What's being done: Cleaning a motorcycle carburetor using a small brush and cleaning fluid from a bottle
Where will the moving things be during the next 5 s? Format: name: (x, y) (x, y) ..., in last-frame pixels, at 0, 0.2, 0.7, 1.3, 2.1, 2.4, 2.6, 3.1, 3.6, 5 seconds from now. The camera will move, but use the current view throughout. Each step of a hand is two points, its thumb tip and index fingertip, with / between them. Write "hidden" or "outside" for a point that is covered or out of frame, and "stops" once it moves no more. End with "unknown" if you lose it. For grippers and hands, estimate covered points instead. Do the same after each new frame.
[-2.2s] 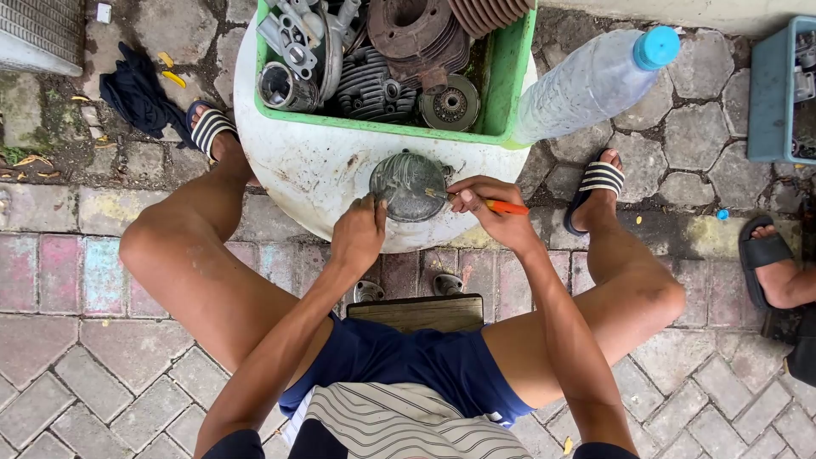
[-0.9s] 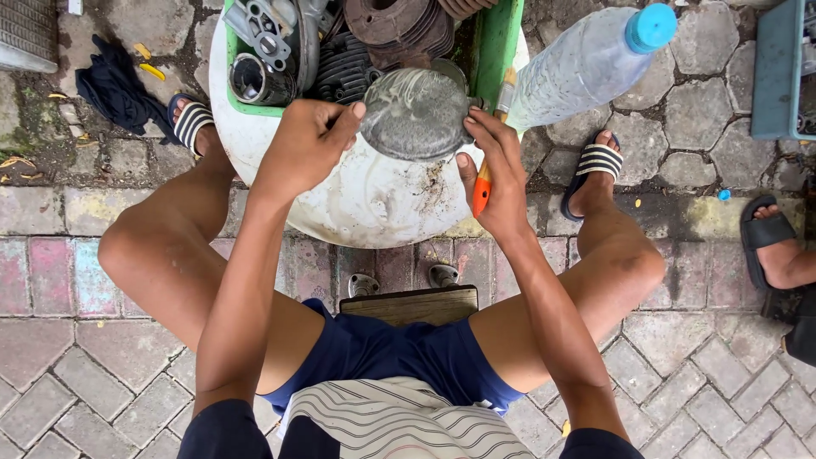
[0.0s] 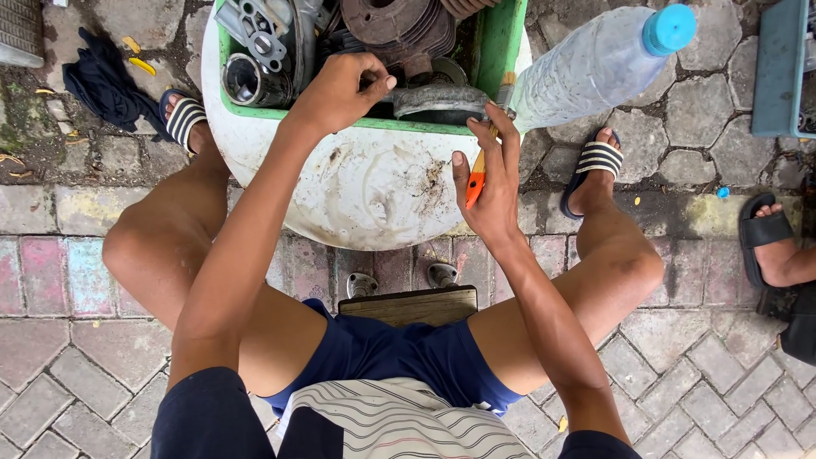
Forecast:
small orange-handled brush: (488, 143) (470, 166) (409, 195) (397, 184) (386, 182) stops
gray metal carburetor: (255, 29) (255, 29) (255, 29) (255, 29) (257, 33) (259, 35) (263, 33) (276, 40) (327, 66) (379, 185)
left hand: (394, 81)/(387, 85) (375, 83)/(368, 78) (384, 213)/(370, 197) (404, 221)/(387, 193) (277, 36)/outside (278, 34)/outside (284, 40)/(249, 1) (289, 46)/(258, 12) (363, 123)/(309, 36) (372, 213)/(374, 170)
right hand: (461, 153)/(467, 124) (453, 176)/(453, 154) (410, 210)/(396, 191) (418, 211)/(390, 186) (302, 88)/(260, 14) (286, 81)/outside (292, 86)/outside (299, 84)/outside (320, 118)/(344, 61) (374, 180)/(381, 151)

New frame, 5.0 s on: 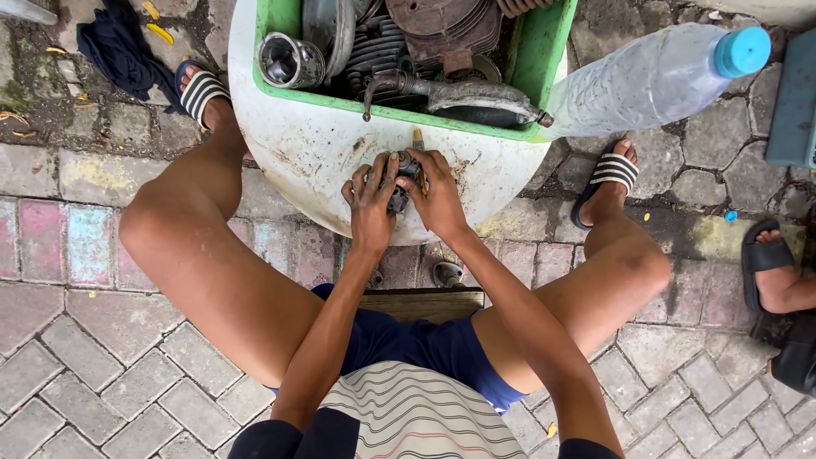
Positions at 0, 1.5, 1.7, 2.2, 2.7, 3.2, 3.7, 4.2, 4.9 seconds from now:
gray metal carburetor: (400, 181) (396, 194) (395, 195) (393, 195) (390, 196) (391, 187) stops
left hand: (388, 208)/(396, 165) (412, 207)/(384, 168) (411, 210)/(386, 169) (409, 210)/(391, 166) (410, 211)/(382, 176) (404, 205)/(380, 167) (396, 193)/(369, 160) (390, 191)/(370, 154) (384, 188)/(375, 151)
right hand: (399, 176)/(409, 146) (401, 186)/(403, 166) (403, 192)/(405, 171) (407, 191)/(410, 171) (400, 189)/(403, 168) (398, 187)/(407, 167) (399, 185)/(407, 161) (403, 201)/(407, 169) (411, 207)/(416, 175)

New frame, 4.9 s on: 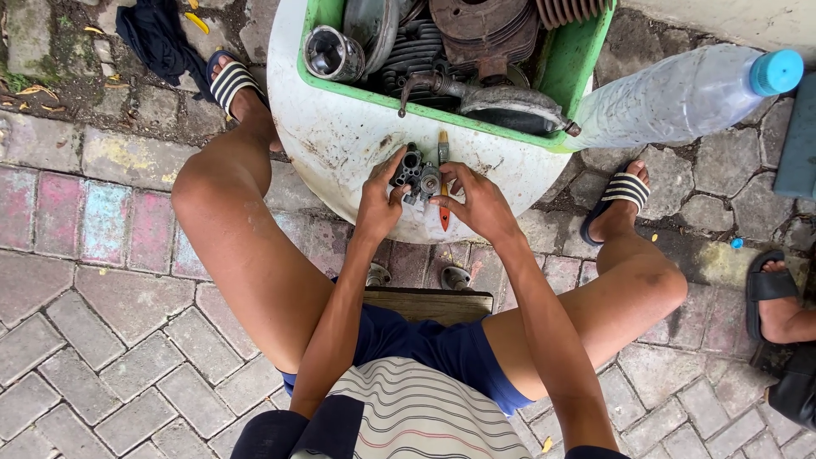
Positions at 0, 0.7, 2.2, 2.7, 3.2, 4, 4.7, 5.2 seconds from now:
gray metal carburetor: (418, 175) (401, 191) (401, 191) (409, 178) (403, 174) (409, 178) stops
plastic bottle with blue cap: (676, 99) (676, 99) (584, 164) (605, 156) (605, 157) (605, 179) (587, 197) (599, 203)
left hand: (407, 182)/(402, 145) (501, 158)/(481, 100) (475, 212)/(433, 165) (409, 185)/(401, 160) (404, 190)/(396, 167) (417, 204)/(389, 178) (401, 199)/(397, 185) (397, 196)/(398, 186)
right hand: (434, 201)/(441, 171) (598, 119)/(646, 93) (579, 169)/(586, 177) (549, 165)/(592, 173) (538, 173)/(593, 181) (525, 186)/(590, 186) (494, 201)/(556, 192) (509, 207)/(573, 200)

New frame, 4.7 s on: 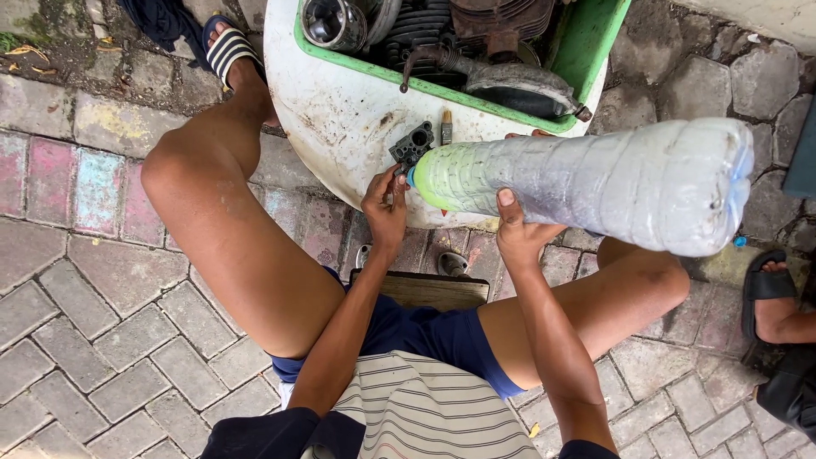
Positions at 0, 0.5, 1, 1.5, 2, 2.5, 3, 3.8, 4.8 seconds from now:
gray metal carburetor: (411, 150) (413, 153) (420, 156) (419, 157) (428, 154) (425, 154) stops
plastic bottle with blue cap: (593, 182) (604, 189) (622, 169) (627, 162) (606, 174) (624, 191) (605, 198) (564, 172) (619, 147)
left hand: (400, 178)/(397, 163) (396, 174)/(397, 164) (439, 169)/(405, 131) (427, 178)/(424, 131) (432, 169)/(427, 144) (427, 179)/(413, 159) (420, 178)/(406, 160) (528, 228)/(496, 159) (603, 190)/(634, 111)
right hand: (496, 183)/(561, 176) (512, 190)/(578, 185) (540, 167)/(597, 175) (553, 157)/(606, 166) (610, 163)/(615, 184) (588, 186)/(614, 201) (526, 185)/(584, 190) (616, 172)/(581, 152) (644, 185)/(629, 190)

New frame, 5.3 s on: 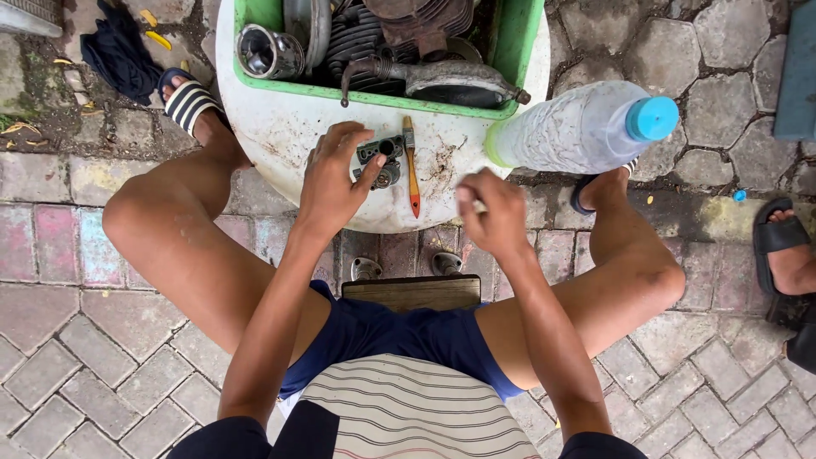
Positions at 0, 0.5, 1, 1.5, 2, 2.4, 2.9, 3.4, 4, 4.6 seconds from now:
small orange-handled brush: (412, 167) (408, 164) (421, 161) (428, 171) (420, 156) (418, 157) (411, 149) (401, 147) (396, 155) (403, 167)
left hand: (381, 155)/(372, 135) (349, 165)/(340, 154) (363, 170)/(356, 150) (405, 186)/(374, 138) (398, 185)/(376, 139) (400, 187)/(378, 140) (399, 187)/(371, 140) (399, 189)/(373, 142) (397, 196)/(378, 145) (394, 202)/(384, 152)
right hand: (462, 188)/(461, 190) (421, 187)/(409, 191) (426, 173)/(413, 170) (410, 172)/(423, 166) (399, 156)/(399, 155) (397, 156)/(394, 154) (390, 142)/(385, 137) (388, 146)/(387, 141) (383, 150)/(385, 146) (387, 150)/(394, 168)

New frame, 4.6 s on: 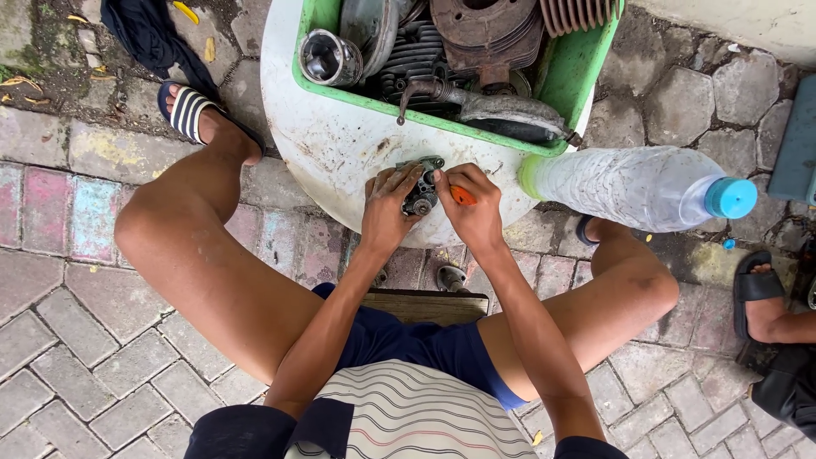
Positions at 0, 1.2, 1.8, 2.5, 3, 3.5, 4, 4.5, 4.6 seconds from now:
small orange-handled brush: (455, 193) (463, 201) (471, 189) (464, 204) (449, 201) (473, 197) (465, 189) (457, 191) (446, 186)
left hand: (421, 216)/(421, 167) (420, 216)/(420, 166) (419, 216)/(419, 164) (422, 213)/(418, 164) (425, 215)/(418, 175) (439, 216)/(417, 168) (436, 207)/(408, 160) (424, 210)/(398, 162) (421, 209)/(396, 163)
right hand: (438, 172)/(441, 190) (446, 176)/(439, 206) (470, 171)/(453, 189) (444, 179)/(436, 201) (428, 189)/(436, 203) (473, 177)/(460, 199) (458, 168)/(451, 189) (442, 169)/(431, 186) (434, 168)/(428, 188)

